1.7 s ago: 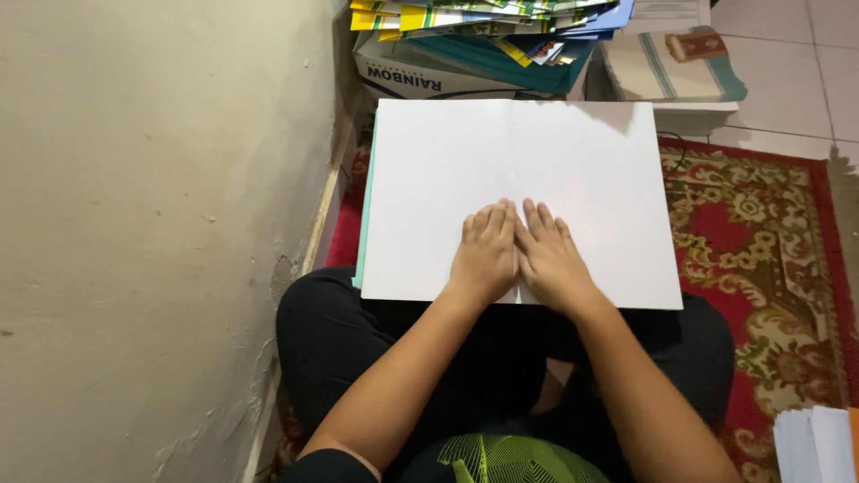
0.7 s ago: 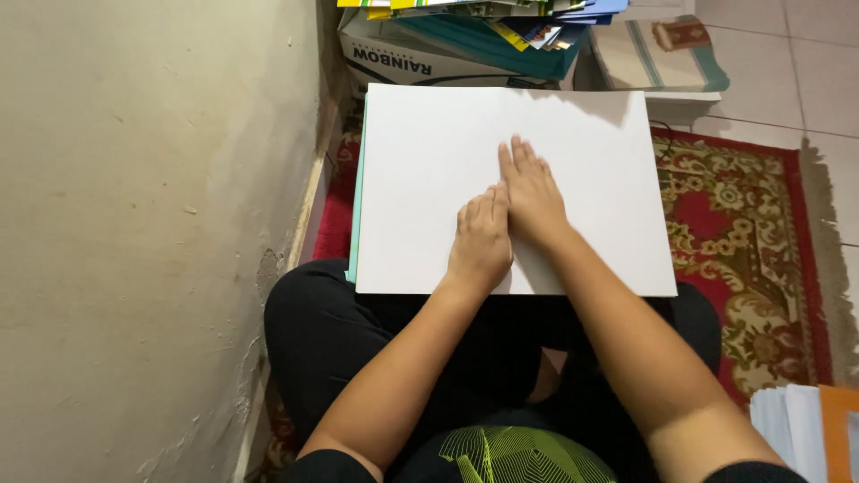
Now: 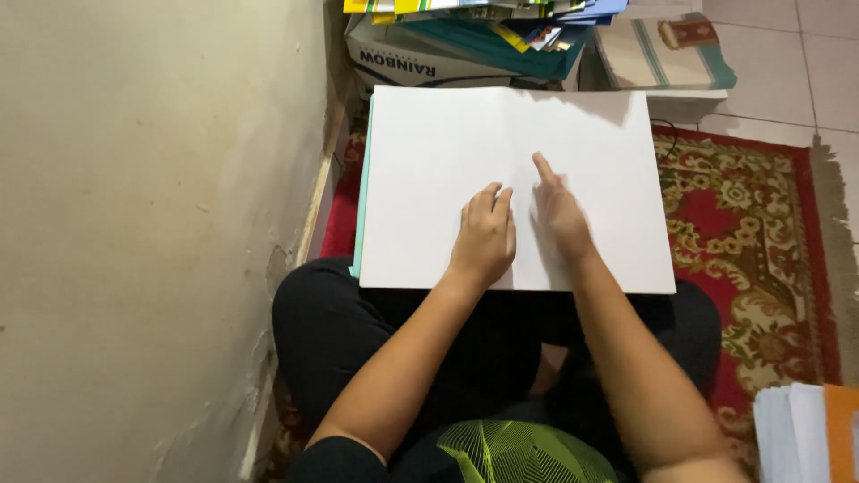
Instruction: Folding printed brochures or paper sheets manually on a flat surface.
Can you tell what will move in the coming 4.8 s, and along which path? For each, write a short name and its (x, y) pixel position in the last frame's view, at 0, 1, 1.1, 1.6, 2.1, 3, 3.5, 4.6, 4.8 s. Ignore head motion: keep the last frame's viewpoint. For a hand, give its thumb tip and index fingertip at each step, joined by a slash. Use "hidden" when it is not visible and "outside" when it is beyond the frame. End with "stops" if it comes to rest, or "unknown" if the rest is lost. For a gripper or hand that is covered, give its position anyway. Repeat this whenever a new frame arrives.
yellow and green brochure with building photo: hidden hidden hidden hidden hidden (542, 205) (586, 187) stops
left hand: (503, 225)/(507, 194) (489, 203)/(497, 190) (488, 198)/(487, 192) (482, 196)/(485, 192) (489, 195)/(491, 195) (472, 181)/(470, 151) (485, 190)/(492, 167) (520, 235)/(521, 192) (520, 235)/(520, 193)
right hand: (536, 190)/(533, 160) (533, 184)/(533, 166) (556, 60)/(558, 66) unknown

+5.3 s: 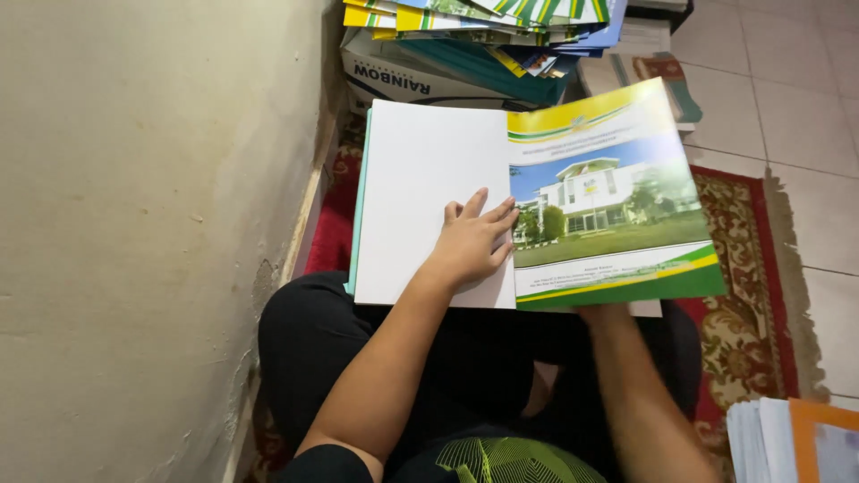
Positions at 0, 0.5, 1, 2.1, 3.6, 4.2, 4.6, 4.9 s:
yellow and green brochure with building photo: (604, 199) (510, 205) (510, 208) stops
left hand: (512, 246)/(516, 212) (413, 173)/(416, 155) (383, 205)/(376, 211) (480, 229)/(489, 199) (537, 270)/(532, 232) (528, 174)/(516, 143) (528, 250)/(522, 215) (525, 173)/(518, 143)
right hand: (616, 223)/(579, 207) (506, 246)/(507, 217) (494, 254)/(504, 222) (497, 165)/(503, 135) (551, 232)/(559, 202) stops

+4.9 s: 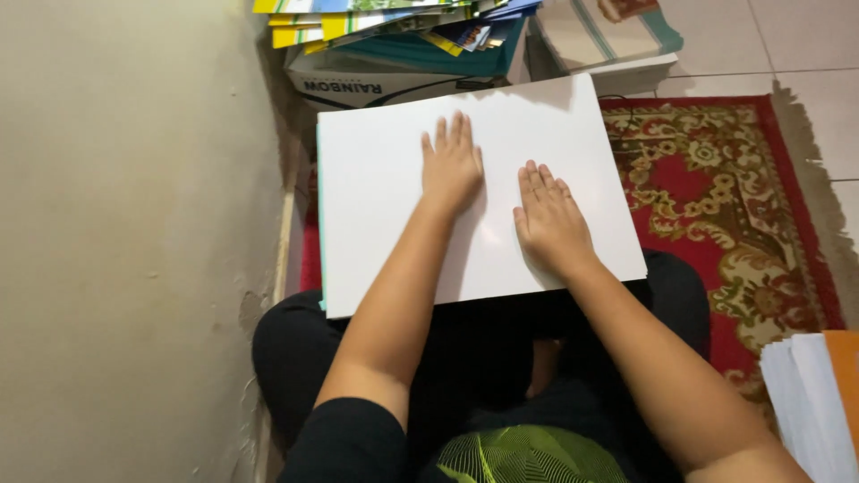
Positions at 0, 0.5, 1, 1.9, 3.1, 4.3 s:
stack of opened white sheets with teal edge: (471, 195) (471, 195) (471, 195) (469, 192) (456, 236) (479, 252)
yellow and green brochure with building photo: (471, 195) (468, 190) (469, 197) (469, 193) (455, 237) (479, 252)
left hand: (478, 151)/(468, 122) (481, 171)/(462, 140) (483, 210)/(477, 177) (330, 204)/(334, 217) (212, 273)/(215, 257) (326, 262)/(339, 262)

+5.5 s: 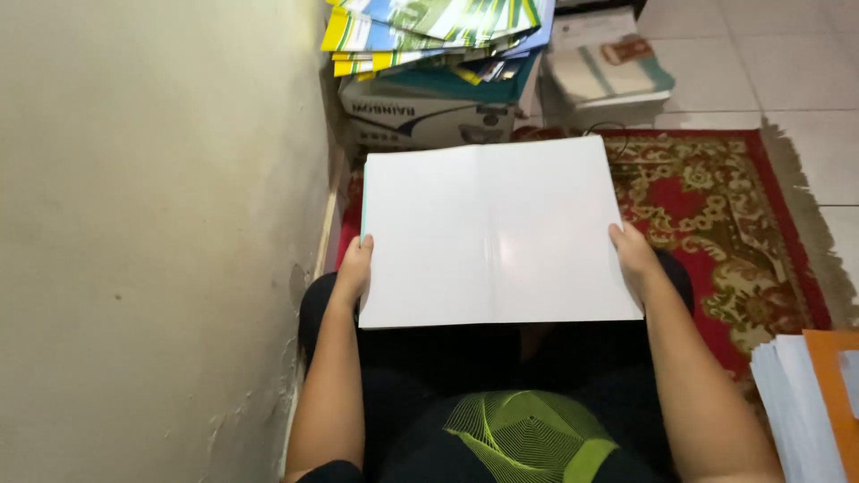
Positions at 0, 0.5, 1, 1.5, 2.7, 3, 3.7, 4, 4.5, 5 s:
yellow and green brochure with building photo: (429, 13) (429, 13) (429, 13) (429, 13) (429, 13) (429, 13) (429, 13) (429, 13) (429, 13) (412, 28)
left hand: (368, 227)/(372, 238) (388, 226)/(371, 212) (485, 236)/(487, 213) (473, 239)/(478, 215) (488, 204)/(480, 179) (484, 155)/(478, 140) (484, 200)/(479, 176) (473, 194)/(470, 170) (469, 186)/(464, 178) (465, 183)/(462, 173)
right hand: (606, 212)/(602, 207) (609, 213)/(606, 216) (596, 225)/(616, 209) (484, 202)/(487, 176) (494, 222)/(495, 193) (494, 221)/(498, 192) (487, 194)/(487, 168) (477, 168)/(472, 145) (439, 42)/(437, 25) (442, 27)/(453, 34)

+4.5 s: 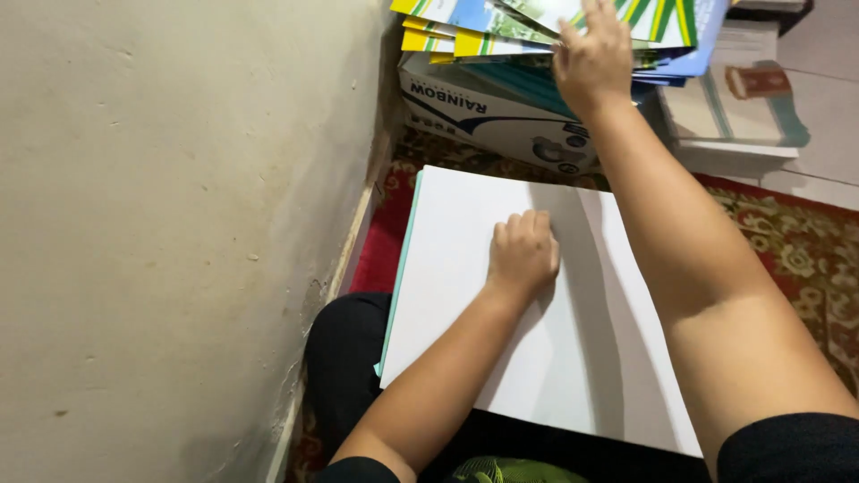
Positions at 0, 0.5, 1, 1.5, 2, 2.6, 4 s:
yellow and green brochure with building photo: (530, 11) (526, 17) (553, 87) (563, 280) (658, 308) (659, 320) (675, 316)
left hand: (545, 239)/(542, 228) (541, 233)/(540, 221) (530, 211)/(549, 217) (514, 284)/(506, 286) (562, 295)/(550, 295) (572, 326)/(569, 272) (567, 321)/(575, 282)
right hand: (555, 43)/(558, 18) (557, 18)/(568, 31) (604, 179)/(603, 194) (664, 363)/(671, 379) (743, 373)/(746, 339) (746, 367)/(751, 334) (750, 367)/(693, 332)

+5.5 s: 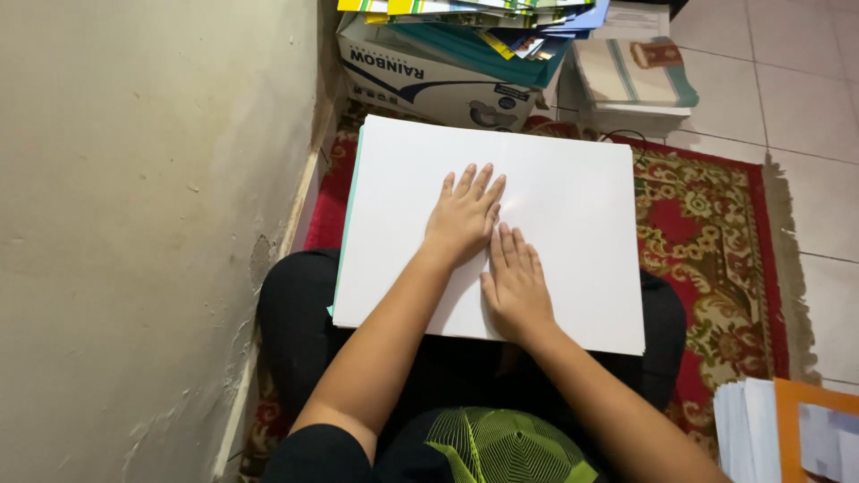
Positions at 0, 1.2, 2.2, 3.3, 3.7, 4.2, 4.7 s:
left hand: (499, 206)/(504, 180) (476, 180)/(468, 154) (474, 184)/(466, 164) (504, 209)/(493, 175) (507, 148)/(487, 120) (484, 191)/(477, 160) (471, 183)/(455, 151)
right hand: (484, 272)/(490, 234) (476, 169)/(496, 135) (485, 155)/(492, 126) (531, 212)/(546, 188) (533, 212)/(545, 188) (513, 236)/(528, 204) (474, 168)/(486, 135)

